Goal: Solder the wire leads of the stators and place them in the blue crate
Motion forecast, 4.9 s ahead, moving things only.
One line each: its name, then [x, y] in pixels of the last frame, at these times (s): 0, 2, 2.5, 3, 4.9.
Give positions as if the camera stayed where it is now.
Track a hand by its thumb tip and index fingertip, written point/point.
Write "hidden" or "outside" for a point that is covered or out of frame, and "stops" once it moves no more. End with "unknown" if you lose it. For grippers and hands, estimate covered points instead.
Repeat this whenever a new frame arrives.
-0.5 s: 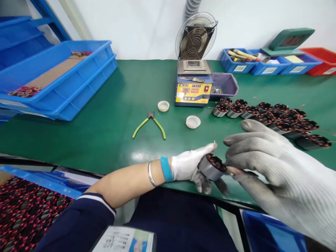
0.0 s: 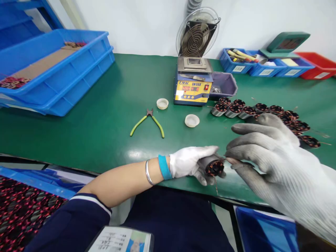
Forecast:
copper-wound metal stator: [212, 166] hidden [217, 150] [210, 152] [214, 161]
right hand: [228, 159]/[226, 158] [228, 156]/[211, 146] [255, 130]/[248, 133] [232, 138]/[216, 137] unknown

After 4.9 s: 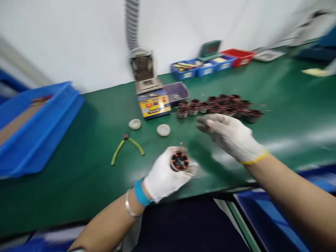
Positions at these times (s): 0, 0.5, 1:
copper-wound metal stator: [180, 162] [176, 159] [170, 153]
left hand: [192, 170]/[184, 152] [189, 163]/[181, 159] [184, 156]/[172, 145]

